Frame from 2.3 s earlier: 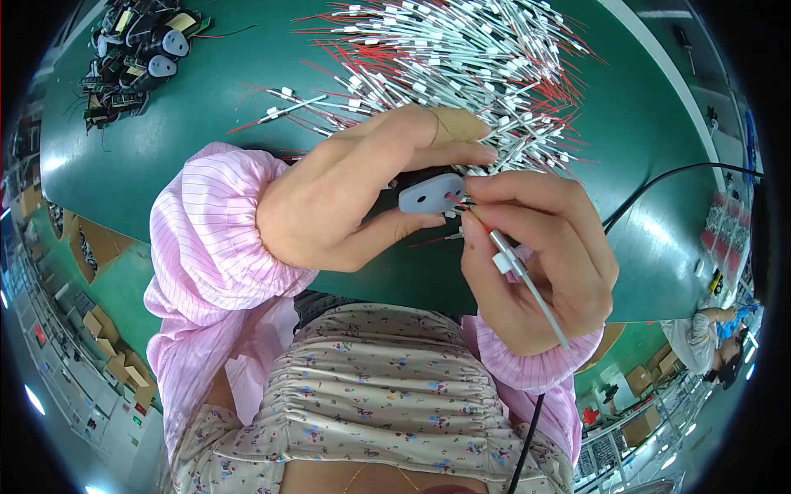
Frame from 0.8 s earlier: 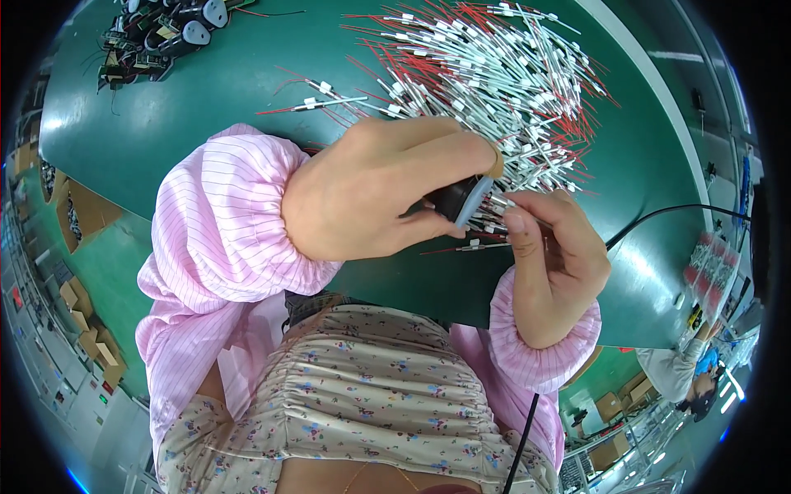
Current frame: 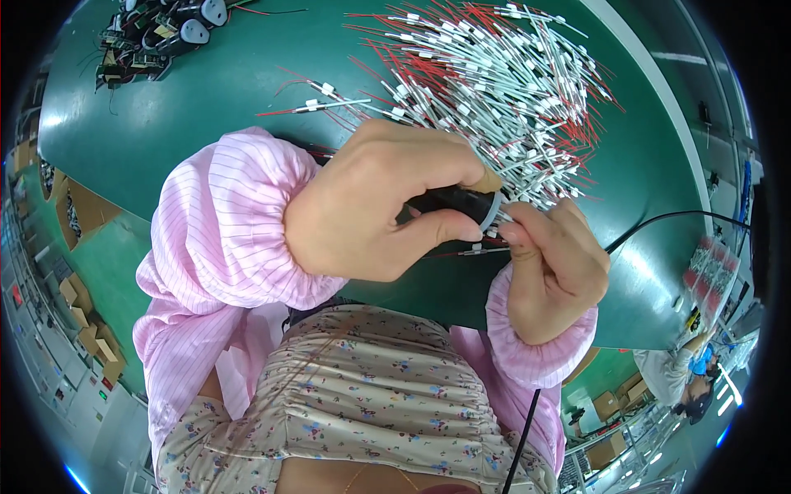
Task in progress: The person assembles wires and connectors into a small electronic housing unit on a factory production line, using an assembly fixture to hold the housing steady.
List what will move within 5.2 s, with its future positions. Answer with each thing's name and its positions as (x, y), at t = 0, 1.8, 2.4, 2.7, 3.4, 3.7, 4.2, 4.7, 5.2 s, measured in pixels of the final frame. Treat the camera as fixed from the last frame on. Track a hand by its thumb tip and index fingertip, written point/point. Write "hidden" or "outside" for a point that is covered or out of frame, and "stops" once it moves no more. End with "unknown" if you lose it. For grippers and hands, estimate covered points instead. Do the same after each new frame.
black housing with gray cap: (470, 206) hidden (633, 40) stops
white sleeved wire with red leads: (506, 217) hidden (619, 26) stops
black housing with gray cap: hidden (394, 30) (370, 175) (355, 159) (349, 161) (351, 165) (363, 167) (419, 174) (438, 202)
white sleeved wire with red leads: hidden (525, 217) (484, 219) (470, 225) (454, 194) (446, 181) (455, 189) (551, 198) (549, 243)
left hand: (458, 222)/(491, 180) (439, 85)/(478, 14) (419, 188)/(424, 179) (394, 179)/(395, 173) (395, 181)/(383, 177) (399, 181)/(391, 181) (407, 182)/(396, 182) (424, 201)/(465, 127) (452, 221)/(464, 174)
right hand: (495, 227)/(509, 210) (503, 197)/(503, 180) (465, 202)/(477, 193) (441, 210)/(454, 198) (428, 218)/(432, 184) (409, 197)/(425, 183) (421, 201)/(437, 190) (506, 188)/(506, 170) (491, 230)/(512, 215)

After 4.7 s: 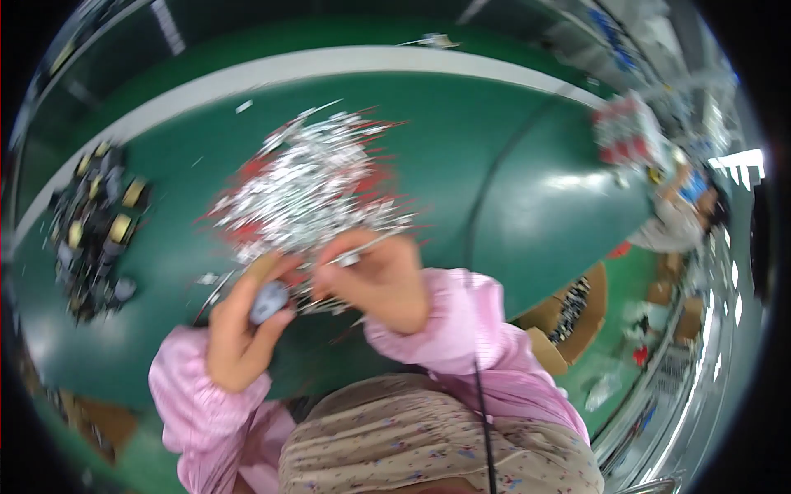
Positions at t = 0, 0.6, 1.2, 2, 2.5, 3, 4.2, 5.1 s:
black housing with gray cap: (269, 301) (293, 308) (295, 310) (296, 309) (294, 309) (263, 319) (253, 331) (297, 311)
white sleeved wire with red leads: (355, 254) (366, 285) (357, 304) (358, 305) (357, 307) (328, 306) (325, 305) (370, 286)
left hand: (286, 313)/(276, 256) (314, 312)/(291, 285) (315, 311)/(293, 284) (307, 309)/(291, 283) (308, 308)/(293, 282) (281, 320)/(282, 308) (279, 328)/(271, 327) (314, 322)/(292, 282)
right hand: (316, 275)/(311, 264) (330, 304)/(327, 289) (320, 310)/(328, 293) (319, 307)/(328, 297) (322, 304)/(325, 295) (305, 309)/(310, 300) (300, 326)/(302, 318) (329, 305)/(329, 293)

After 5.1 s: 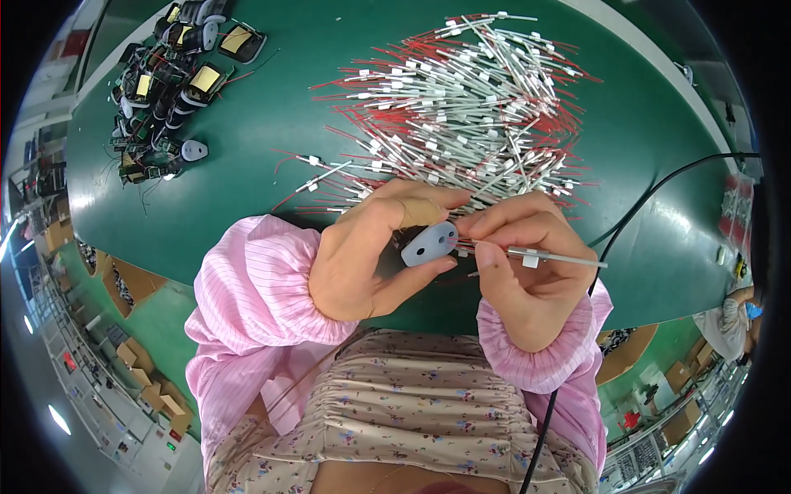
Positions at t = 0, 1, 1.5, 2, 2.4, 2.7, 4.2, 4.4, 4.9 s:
black housing with gray cap: (428, 243) (436, 247) (433, 246) (433, 247) (433, 247) (433, 247) (401, 227) (407, 227) (423, 235)
white sleeved wire with red leads: (535, 256) (517, 278) (514, 278) (516, 278) (515, 278) (515, 279) (472, 216) (469, 226) (475, 231)
left hand: (437, 261)/(442, 208) (450, 266)/(446, 220) (446, 263)/(446, 218) (446, 266)/(446, 222) (446, 267)/(446, 223) (449, 268)/(446, 224) (425, 248)/(432, 192) (416, 246)/(434, 196) (425, 243)/(437, 207)
right hand: (473, 253)/(486, 242) (460, 258)/(481, 252) (460, 257)/(480, 251) (460, 259)/(481, 250) (460, 262)/(478, 253) (460, 260)/(478, 251) (471, 225)/(473, 207) (474, 228)/(475, 220) (469, 234)/(468, 233)

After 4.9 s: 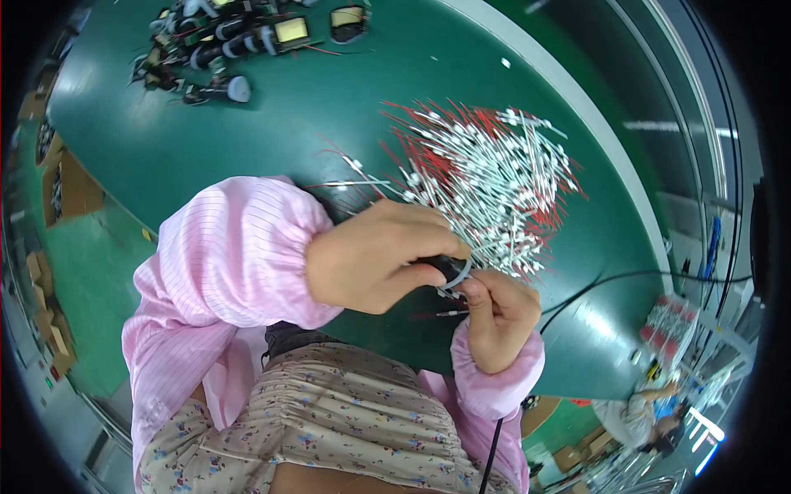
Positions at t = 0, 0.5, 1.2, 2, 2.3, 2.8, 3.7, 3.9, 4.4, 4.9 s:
black housing with gray cap: (447, 269) (539, 207) (700, 207) stops
white sleeved wire with red leads: (470, 279) (557, 233) hidden hidden hidden hidden hidden hidden hidden hidden
black housing with gray cap: hidden hidden hidden hidden hidden hidden outside (440, 62) (415, 147) (410, 207)
white sleeved wire with red leads: hidden hidden hidden hidden hidden hidden hidden (487, 260) (528, 245) (520, 265)
pile of black housings: (210, 40) (210, 40) (210, 40) outside outside (281, 51) (242, 51) stops
left hand: (436, 276)/(460, 251) (396, 89)/(383, 55) (319, 36)/(306, 20) outside outside (320, 2)/outside outside (470, 24)/(487, 39) (430, 168)/(452, 130) (428, 221)/(467, 215)
right hand: (464, 280)/(463, 279) (579, 232)/(551, 242) (656, 493)/(692, 413) (594, 420)/(544, 354) (592, 370)/(563, 350) (569, 336)/(529, 324) (464, 264)/(471, 260) (482, 258)/(489, 252) (551, 245)/(547, 238) (540, 268)/(533, 254)

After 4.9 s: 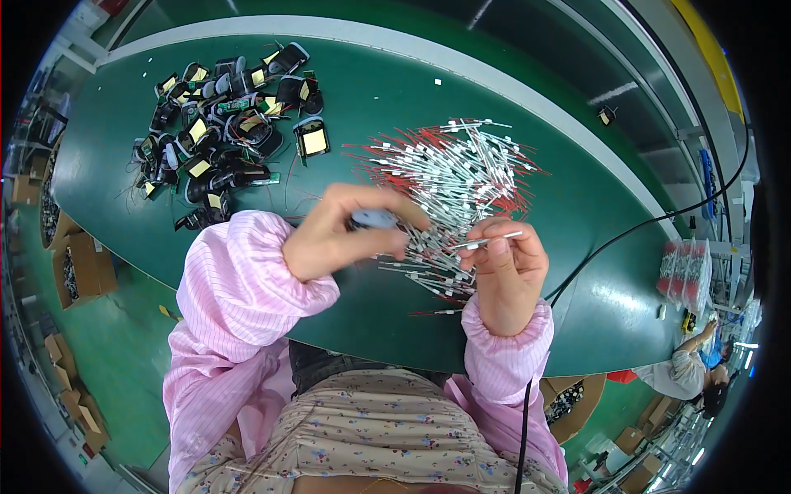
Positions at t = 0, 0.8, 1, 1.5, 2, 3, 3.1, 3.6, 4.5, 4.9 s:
black housing with gray cap: (373, 221) (381, 243) (378, 249) (408, 252) (417, 262) (419, 264) (419, 264) (418, 264) (419, 266) (409, 252)
white sleeved wire with red leads: (480, 243) (478, 256) (476, 260) (501, 251) (492, 277) (477, 291) (476, 291) (471, 293) (469, 290) (452, 263)
left hand: (391, 229)/(421, 215) (417, 263)/(414, 260) (417, 264)/(413, 259) (421, 274)/(442, 221) (423, 278)/(441, 209) (414, 275)/(443, 214) (414, 275)/(443, 213) (414, 275)/(442, 213) (414, 275)/(448, 226) (421, 272)/(433, 230)
right hand: (498, 240)/(488, 230) (487, 264)/(482, 246) (456, 263)/(460, 238) (461, 258)/(463, 248) (448, 271)/(457, 262) (441, 276)/(453, 268) (441, 276)/(452, 268) (439, 274)/(450, 267) (435, 275)/(448, 265) (446, 271)/(451, 252)

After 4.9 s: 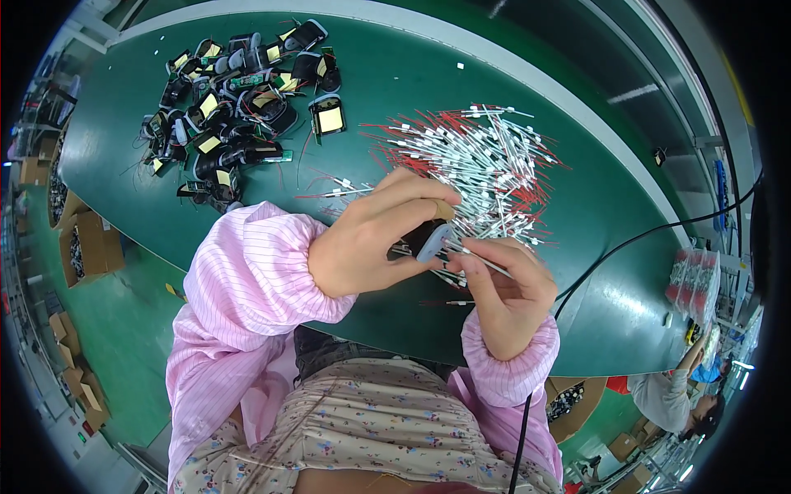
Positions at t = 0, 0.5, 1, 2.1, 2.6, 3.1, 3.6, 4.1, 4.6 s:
black housing with gray cap: (428, 240) (431, 234) (424, 231) (413, 235) (514, 169) (510, 106) stops
white sleeved wire with red leads: (470, 253) (471, 243) (461, 239) (459, 250) (571, 182) hidden hidden hidden hidden
black housing with yellow pad: (328, 117) (328, 117) (328, 117) (328, 117) (343, 126) (363, 137) (387, 151) (412, 218) (414, 217)
white sleeved wire with red leads: (459, 303) (459, 303) (459, 303) (459, 303) (459, 303) (455, 302) (460, 302) (455, 252) (472, 247)
left hand: (437, 261)/(452, 218) (429, 254)/(448, 217) (419, 240)/(438, 216) (434, 250)/(441, 230) (341, 111)/(336, 96) (316, 113)/(314, 93) (389, 147)/(400, 129) (438, 248)/(429, 241) (434, 238)/(428, 235)
right hand: (463, 262)/(470, 242) (476, 248)/(474, 237) (472, 249)/(469, 235) (461, 260)/(461, 245) (588, 194)/(557, 181) (465, 301)/(458, 293) (455, 303)/(458, 293) (466, 253)/(465, 240) (481, 251)/(483, 234)

